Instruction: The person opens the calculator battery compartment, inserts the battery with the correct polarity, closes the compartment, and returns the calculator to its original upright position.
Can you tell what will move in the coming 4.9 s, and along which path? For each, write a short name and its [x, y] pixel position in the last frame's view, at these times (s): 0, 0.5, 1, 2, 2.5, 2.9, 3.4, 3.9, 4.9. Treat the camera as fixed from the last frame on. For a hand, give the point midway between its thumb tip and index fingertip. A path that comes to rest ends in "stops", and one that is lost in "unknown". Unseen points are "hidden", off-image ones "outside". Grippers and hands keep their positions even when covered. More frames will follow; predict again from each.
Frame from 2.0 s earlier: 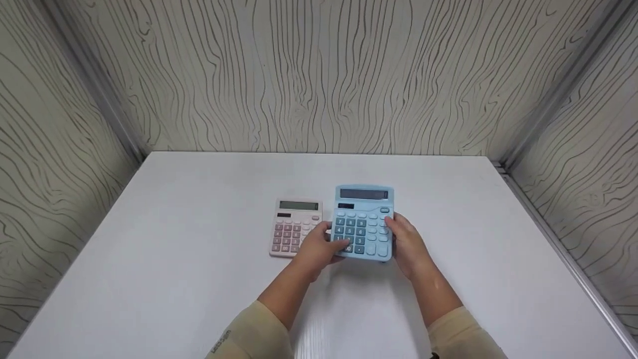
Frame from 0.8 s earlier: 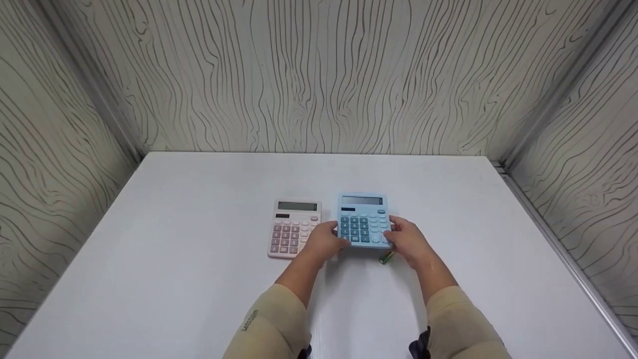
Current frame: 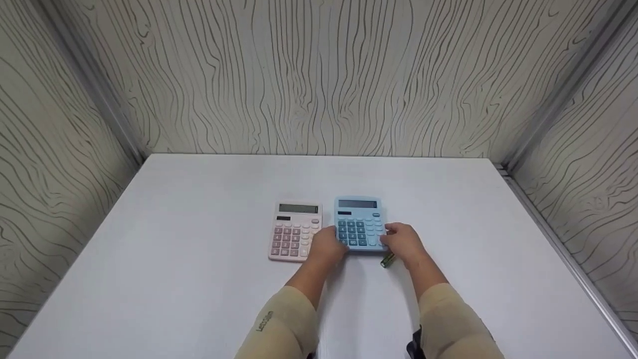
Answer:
blue calculator: [360, 223] [360, 228] [361, 227] [350, 233] stops
left hand: [349, 244] [347, 250] [350, 250] [340, 242] [337, 255] [314, 245] [282, 237] [276, 238] [283, 243]
right hand: [392, 239] [392, 242] [392, 244] [383, 239] [374, 249] [360, 252] [335, 252] [321, 254] [330, 249]

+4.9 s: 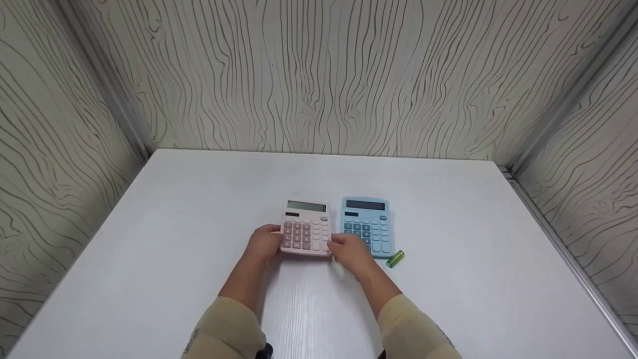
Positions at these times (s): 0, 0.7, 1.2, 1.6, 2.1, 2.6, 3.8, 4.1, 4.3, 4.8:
pink calculator: [306, 227] [318, 212] [339, 224] [352, 226] [361, 228] [362, 226] [347, 223] [334, 231] [325, 236] [312, 254]
pink battery cover: hidden hidden hidden hidden hidden hidden [344, 204] [334, 213] [326, 218] [312, 236]
left hand: [289, 240] [300, 225] [321, 231] [340, 235] [364, 243] [355, 236] [340, 237] [322, 243] [311, 248] [297, 263]
right hand: [336, 247] [356, 225] [368, 231] [371, 228] [368, 223] [371, 222] [383, 215] [368, 221] [352, 233] [337, 253]

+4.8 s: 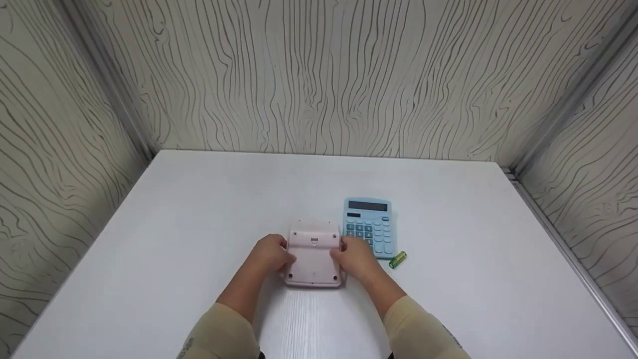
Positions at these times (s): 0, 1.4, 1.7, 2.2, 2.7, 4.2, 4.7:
pink battery cover: [314, 236] [309, 245] [309, 245] [306, 245] [306, 246] [327, 233] [350, 250]
right hand: [339, 254] [334, 260] [336, 249] [319, 254] [316, 257] [339, 243] [361, 261]

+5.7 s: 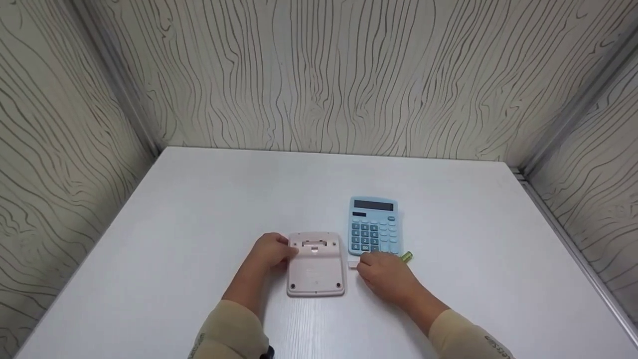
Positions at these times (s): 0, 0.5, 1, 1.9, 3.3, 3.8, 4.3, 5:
green battery: [407, 257] [404, 260] [402, 262] [405, 262] [321, 238] [320, 241] [316, 242] hidden
right hand: [367, 278] [383, 265] [409, 264] [415, 271] [330, 248] [328, 247] [322, 248] [312, 254]

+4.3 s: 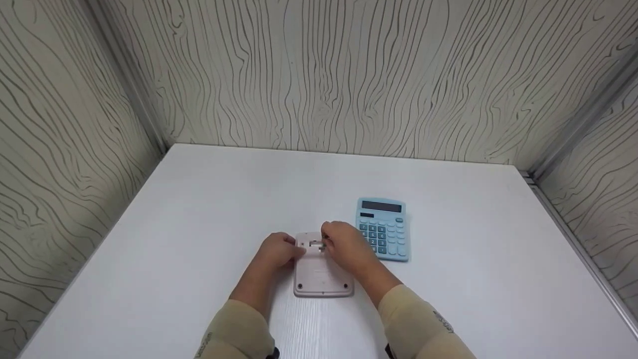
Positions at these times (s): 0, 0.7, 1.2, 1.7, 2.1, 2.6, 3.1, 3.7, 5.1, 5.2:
pink battery cover: hidden hidden hidden hidden hidden hidden hidden [367, 267] [360, 253] [356, 247]
right hand: [330, 248] [319, 254] [319, 255] [320, 255] [321, 255] [328, 253] [348, 249] [372, 270] [372, 264] [368, 259]

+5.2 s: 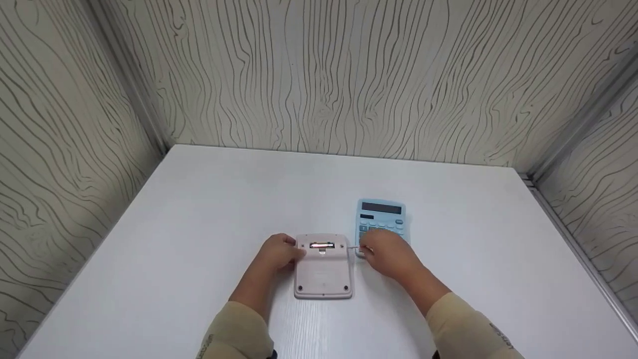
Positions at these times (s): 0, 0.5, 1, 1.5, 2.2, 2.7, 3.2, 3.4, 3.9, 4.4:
pink battery cover: [356, 248] [324, 237] [317, 238] [317, 239] [316, 241] [317, 245] [318, 246] [319, 246] [322, 247] [324, 248]
right hand: [368, 260] [338, 252] [329, 254] [330, 253] [328, 256] [329, 260] [331, 263] [331, 264] [345, 251] [348, 258]

